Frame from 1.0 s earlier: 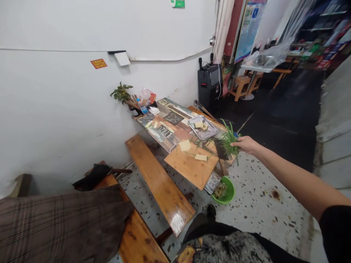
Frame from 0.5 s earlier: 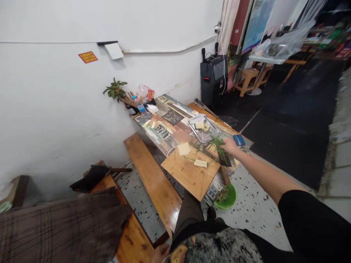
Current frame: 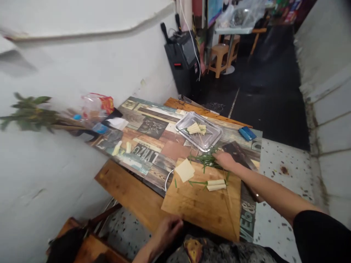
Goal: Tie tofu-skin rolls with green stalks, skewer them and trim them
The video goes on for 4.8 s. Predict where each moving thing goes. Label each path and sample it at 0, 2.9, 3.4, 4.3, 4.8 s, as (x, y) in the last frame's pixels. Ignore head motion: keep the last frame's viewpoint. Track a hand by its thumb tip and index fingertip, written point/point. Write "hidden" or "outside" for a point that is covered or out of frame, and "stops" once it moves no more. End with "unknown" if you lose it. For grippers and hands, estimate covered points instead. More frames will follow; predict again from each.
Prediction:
bunch of green stalks: (207, 159) (209, 156) (214, 163) stops
left hand: (180, 212)/(179, 220) (193, 168)/(196, 167) (215, 156)/(219, 149) (213, 154)/(213, 152) (210, 154)/(210, 154)
right hand: (217, 161)/(214, 159) (221, 154)/(221, 153) (218, 155)/(219, 153) (219, 156)/(220, 153) (220, 160)/(222, 151)

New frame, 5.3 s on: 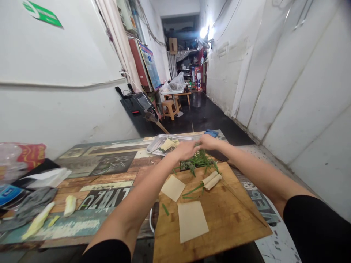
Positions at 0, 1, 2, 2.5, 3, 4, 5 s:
small sprig of green stalks: hidden (195, 146) (192, 156) (186, 168) (186, 168) (189, 215) (171, 209)
left hand: (197, 145)/(196, 147) (199, 146)/(197, 149) (195, 156)/(193, 160) (188, 159)/(189, 162) unknown
right hand: (197, 148)/(200, 149) (194, 144)/(199, 145) (193, 153)/(196, 153) (195, 152)/(193, 153) (191, 185)/(181, 181) (190, 217)/(190, 218) (205, 238)/(197, 222)

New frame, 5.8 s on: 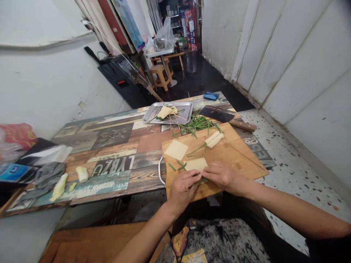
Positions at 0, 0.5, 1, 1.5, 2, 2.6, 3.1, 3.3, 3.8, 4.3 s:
left hand: (200, 179)/(204, 178) (196, 186)/(202, 179) (200, 180)/(202, 181) (195, 182)/(203, 175) (199, 178)/(202, 175) (196, 177)/(199, 173) (193, 176)/(198, 174) (193, 175)/(198, 174) (191, 174)/(197, 171) (195, 174)/(199, 170)
right hand: (207, 178)/(201, 176) (205, 184)/(203, 182) (203, 181)/(203, 180) (201, 174)/(203, 179) (202, 171)/(201, 175) (199, 176)/(202, 176) (202, 175)/(200, 174) (202, 175)/(201, 174) (199, 172)/(207, 176) (196, 171)/(205, 176)

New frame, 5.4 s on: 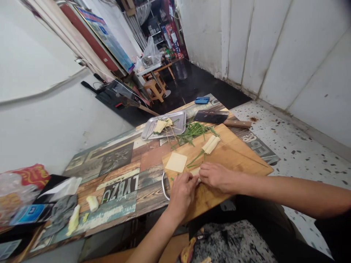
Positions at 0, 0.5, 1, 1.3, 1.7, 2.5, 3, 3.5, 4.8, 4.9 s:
large tofu-skin sheet: (195, 174) (195, 174) (194, 173) (194, 171) (195, 169) (199, 168) stops
skewer with tofu-skin rolls: (211, 145) (211, 145) (211, 145) (211, 145) (211, 145) (231, 146) (213, 187) (210, 184) (202, 176) (202, 175)
left hand: (197, 180)/(197, 182) (196, 179)/(196, 182) (194, 180)/(196, 174) (195, 174)/(194, 178) (196, 176)/(198, 169) (197, 171)/(198, 170) (198, 170)/(197, 167) (197, 169)/(198, 169) (196, 169)/(198, 174) (196, 169)/(197, 175)
right hand: (199, 182)/(203, 182) (197, 179)/(203, 179) (195, 175)/(204, 176) (197, 175)/(199, 176) (199, 168)/(201, 168) (232, 149)/(225, 146) (232, 190)/(224, 188) (226, 190)/(222, 190) (214, 176)/(214, 179) (216, 179)/(217, 181)

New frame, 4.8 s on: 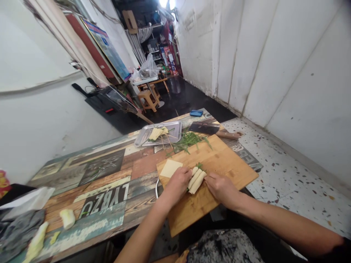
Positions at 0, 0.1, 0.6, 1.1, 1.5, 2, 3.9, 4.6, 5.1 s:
bunch of green stalks: (189, 140) (189, 140) (189, 140) (189, 140) (186, 142) (187, 142) (185, 140) (182, 141) (183, 142)
large tofu-skin sheet: (193, 173) (194, 172) (208, 156) (203, 158) stops
square tofu-skin sheet: (171, 168) (171, 168) (171, 168) (172, 168) (173, 168) (177, 174) stops
skewer with tofu-skin rolls: (197, 181) (198, 180) (213, 161) (211, 161) stops
left hand: (192, 174)/(193, 180) (192, 174)/(192, 181) (204, 157)/(206, 161) (174, 175)/(179, 170) (177, 181)/(179, 178) (180, 188)/(183, 188) unknown
right hand: (208, 181)/(208, 185) (210, 184)/(211, 186) (226, 163)/(225, 166) (212, 149)/(217, 150) (195, 142)/(192, 135) (193, 139)/(189, 138) (182, 129)/(186, 130) (180, 133)/(181, 132) (178, 135)/(177, 138)

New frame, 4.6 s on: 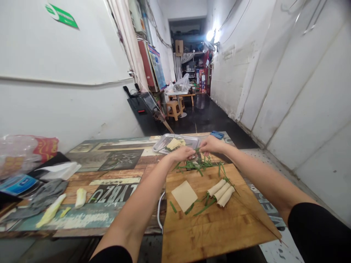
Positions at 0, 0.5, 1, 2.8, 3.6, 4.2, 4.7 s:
bunch of green stalks: (197, 161) (197, 162) (191, 164) (192, 158) (190, 176) (189, 198) hidden
left hand: (198, 153)/(195, 158) (191, 148)/(191, 149) (174, 150)/(174, 149) (195, 153)/(194, 156) (186, 177)/(185, 176) (186, 197)/(190, 196) (189, 204)/(190, 202)
right hand: (198, 153)/(199, 152) (195, 153)/(194, 156) (199, 162)/(204, 158) (198, 156)/(203, 160) (187, 168)/(188, 170) (194, 193)/(188, 194) unknown

